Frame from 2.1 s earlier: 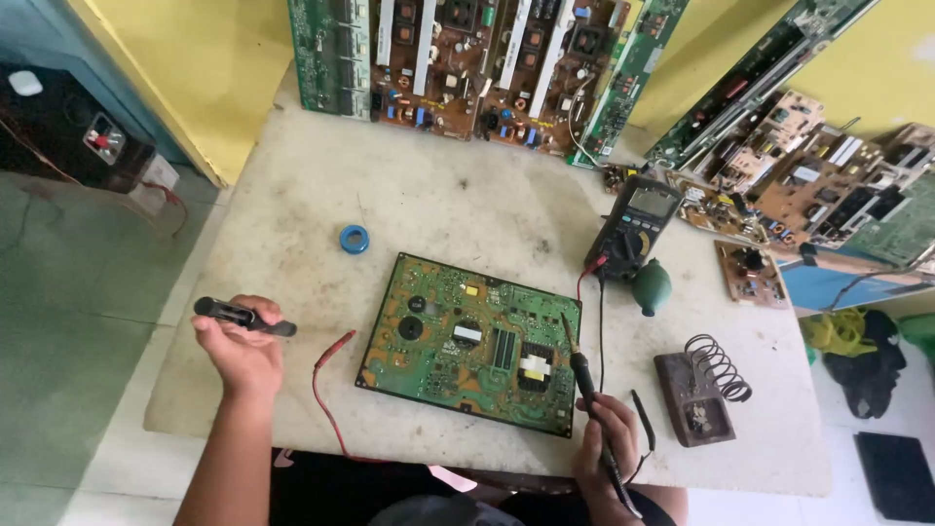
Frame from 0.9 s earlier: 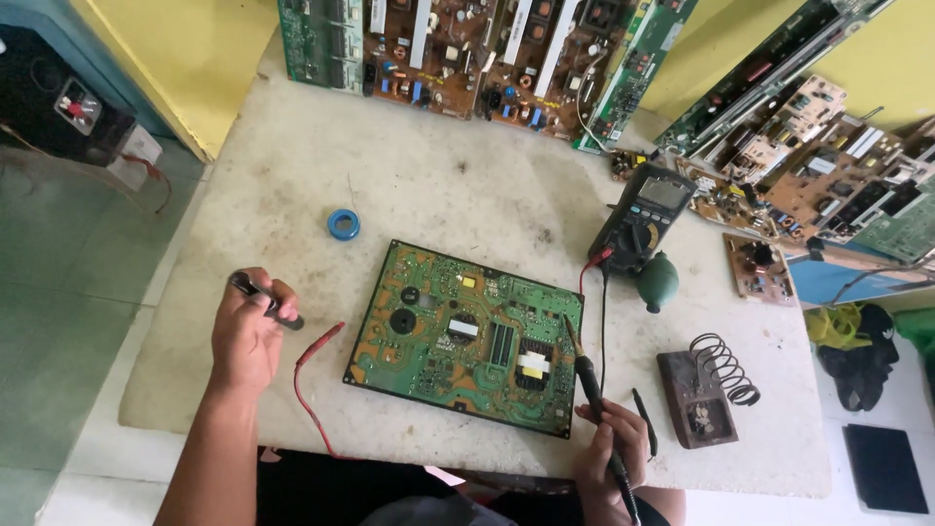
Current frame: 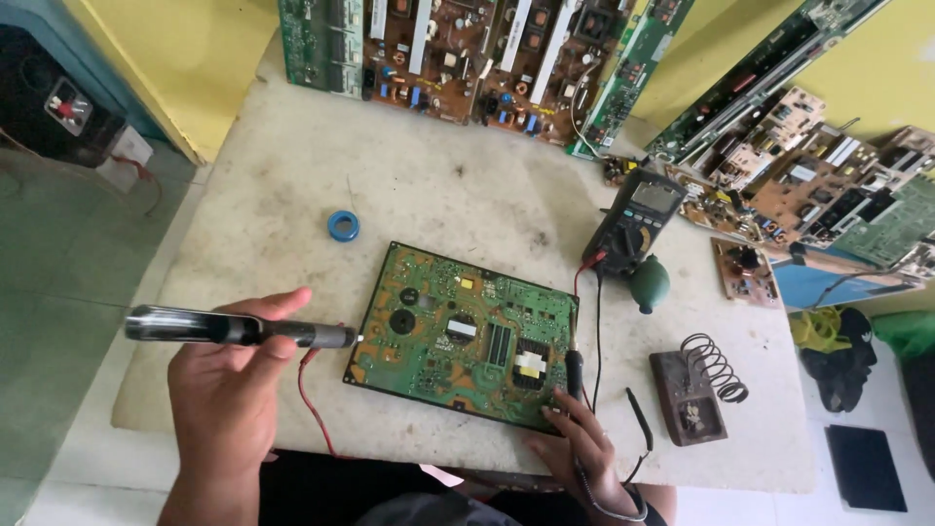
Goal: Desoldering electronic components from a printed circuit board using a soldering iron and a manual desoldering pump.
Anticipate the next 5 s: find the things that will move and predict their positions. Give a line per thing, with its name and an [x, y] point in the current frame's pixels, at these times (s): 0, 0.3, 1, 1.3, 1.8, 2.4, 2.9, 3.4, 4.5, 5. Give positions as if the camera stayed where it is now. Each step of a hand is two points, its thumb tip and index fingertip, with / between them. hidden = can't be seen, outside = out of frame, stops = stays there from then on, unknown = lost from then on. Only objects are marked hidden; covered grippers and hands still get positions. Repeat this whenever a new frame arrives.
black desoldering pump: [245, 329] [236, 352] [336, 346] [362, 344] [380, 332] [382, 330] [348, 317] [218, 333] [231, 319] [269, 321]
black-handled soldering iron: [577, 402] [599, 388] [545, 406] [533, 413] [525, 422] [518, 424] [522, 424] [596, 425] stops
left hand: [284, 340]/[276, 313] [291, 368]/[273, 332] [360, 355]/[355, 337] [378, 349]/[380, 335] [398, 336]/[395, 322] [401, 333]/[398, 322] [366, 321]/[366, 308] [140, 343]/[234, 344] [252, 316]/[252, 304] [285, 327]/[284, 309]
right hand: [535, 439]/[548, 411] [566, 401]/[568, 399] [567, 418]/[553, 410] [533, 418]/[540, 422] [522, 426]/[531, 438] [516, 425]/[523, 434] [521, 426]/[528, 434] [590, 431]/[592, 446] [587, 423]/[589, 438] [590, 435]/[595, 429]

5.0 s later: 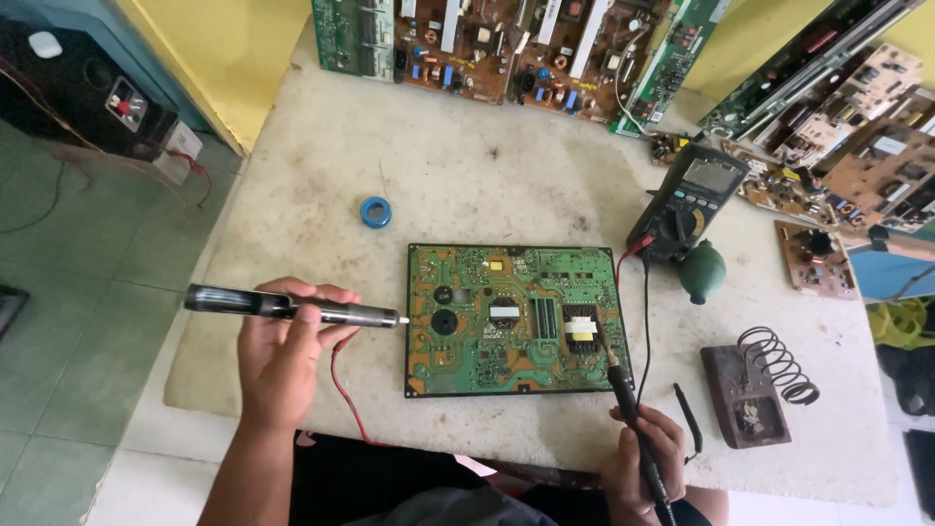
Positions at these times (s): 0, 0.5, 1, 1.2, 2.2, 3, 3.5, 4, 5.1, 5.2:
black desoldering pump: [295, 307] [293, 314] [297, 336] [302, 311] [421, 233] [435, 234] [296, 202] [267, 285] [286, 285] [280, 282]
black-handled soldering iron: [634, 421] [637, 421] [633, 420] [633, 416] [540, 365] [533, 363] [571, 367] [596, 398] [594, 395] [593, 390]
left hand: [311, 313]/[311, 295] [308, 319]/[308, 303] [310, 338]/[310, 322] [319, 314]/[319, 300] [441, 240]/[443, 237] [458, 239]/[457, 241] [325, 207]/[322, 195] [267, 283]/[291, 284] [273, 272]/[299, 295] [273, 271]/[292, 283]
right hand: [629, 431]/[635, 424] [636, 435]/[637, 424] [636, 437]/[632, 423] [630, 432]/[633, 421] [534, 363]/[543, 368] [522, 365]/[532, 365] [569, 373]/[576, 372] [590, 411]/[596, 413] [590, 403]/[593, 409] [590, 402]/[594, 406]

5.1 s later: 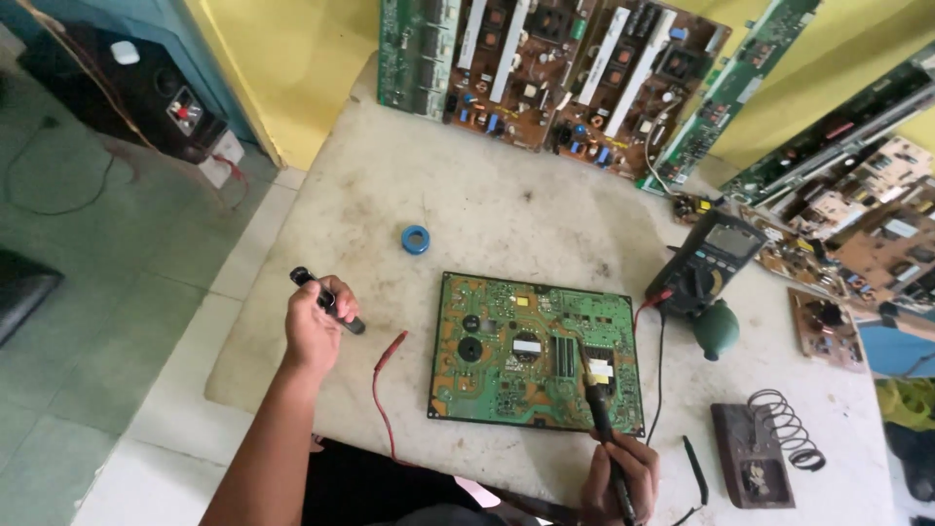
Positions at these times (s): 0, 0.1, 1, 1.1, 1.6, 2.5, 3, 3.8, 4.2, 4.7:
black desoldering pump: [327, 300] [322, 296] [289, 303] [315, 302] [323, 304] [328, 304] [329, 303] [329, 302] [328, 303] [298, 306]
black-handled soldering iron: [606, 438] [606, 433] [617, 459] [618, 456] [636, 456] [646, 484] [637, 491] [622, 489] [620, 485] [549, 450]
left hand: [317, 286]/[337, 309] [318, 285]/[332, 298] [274, 293]/[295, 297] [299, 294]/[320, 294] [314, 290]/[329, 296] [319, 290]/[334, 299] [318, 290]/[334, 298] [319, 290]/[336, 295] [318, 290]/[346, 294] [288, 296]/[303, 295]
right hand: [602, 446]/[605, 452] [601, 445]/[605, 449] [610, 465]/[613, 471] [608, 463]/[608, 471] [624, 460]/[625, 462] [654, 486]/[662, 479] [638, 496]/[633, 475] [616, 486]/[619, 481] [613, 485]/[616, 478] [537, 448]/[543, 440]

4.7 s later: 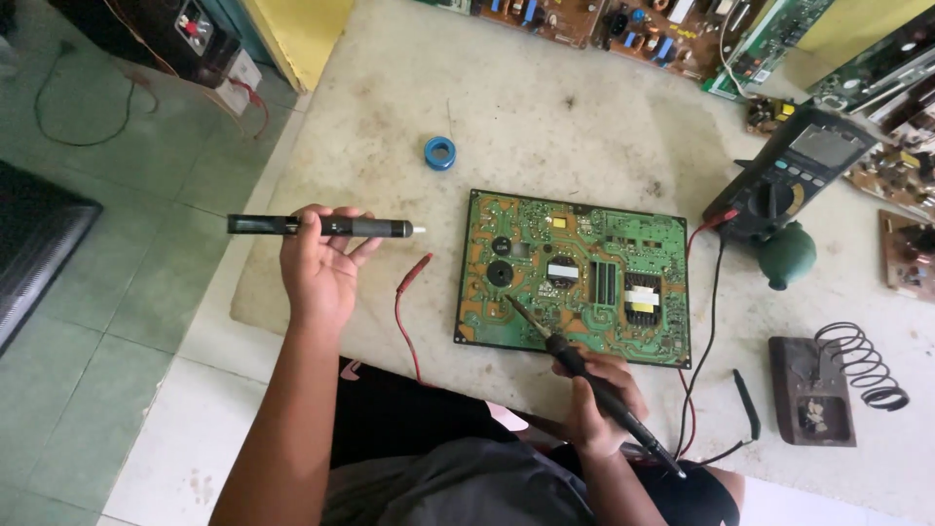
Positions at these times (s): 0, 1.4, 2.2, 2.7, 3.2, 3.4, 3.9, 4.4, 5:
black desoldering pump: [323, 225] [455, 281] [344, 239] [356, 240] [358, 239] [357, 240] [308, 256] [327, 240] [350, 243]
left hand: [312, 213]/[328, 214] [483, 287]/[483, 285] [338, 226]/[348, 227] [352, 225]/[364, 227] [353, 224]/[365, 229] [353, 227]/[364, 231] [242, 274]/[326, 259] [299, 230]/[348, 237] [347, 237]/[339, 224]

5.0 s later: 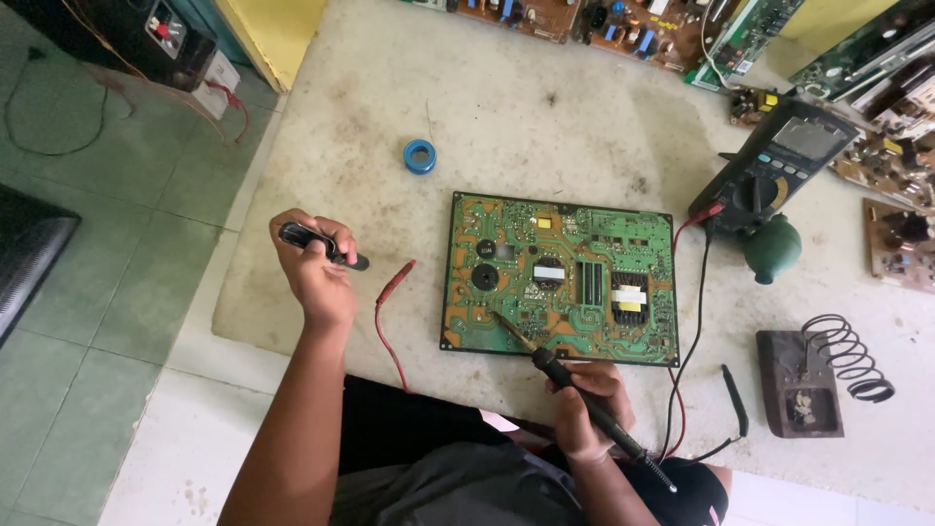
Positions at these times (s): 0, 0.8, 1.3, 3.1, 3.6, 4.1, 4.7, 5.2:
black desoldering pump: [324, 248] [308, 261] [399, 278] [338, 233] stops
black-handled soldering iron: [583, 397] [566, 392] [564, 394] hidden hidden [882, 520] outside [901, 442]
left hand: [321, 242]/[312, 228] [324, 258]/[319, 250] [428, 285]/[424, 272] [325, 218]/[329, 226] [328, 214]/[328, 225] [327, 211]/[331, 222] [328, 218]/[341, 226] [332, 218]/[339, 225]
right hand: [570, 389]/[573, 387] [551, 388]/[559, 383] [545, 385]/[556, 387] unknown

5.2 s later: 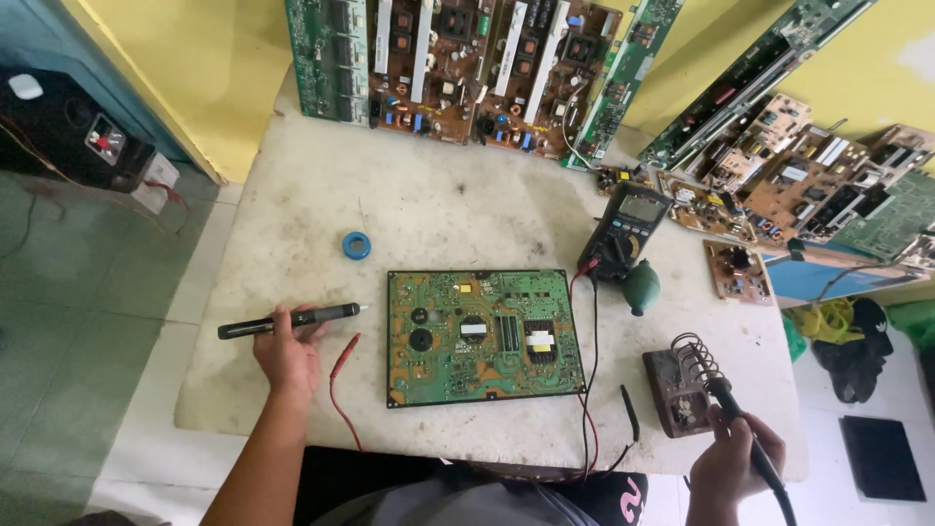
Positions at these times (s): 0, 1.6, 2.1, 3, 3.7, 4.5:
black desoldering pump: [291, 320] [338, 211] [448, 222] [441, 243] stops
black-handled soldering iron: [739, 424] [721, 407] stops
red multimeter probe: [345, 355] [345, 355] [345, 355] [345, 355] [333, 370] [369, 393]
black multimeter probe: [630, 411] [630, 411] [630, 411] [674, 421] [466, 414] [447, 404]
left hand: [283, 306]/[289, 311] [341, 207]/[338, 216] [455, 212]/[448, 235] [258, 305]/[256, 294] [353, 349]/[351, 346] [388, 385]/[394, 373]
right hand: [740, 423]/[742, 426] [649, 481]/[648, 467] [594, 432]/[631, 416] [688, 432]/[681, 423] [462, 417]/[465, 419] [436, 407]/[447, 414]

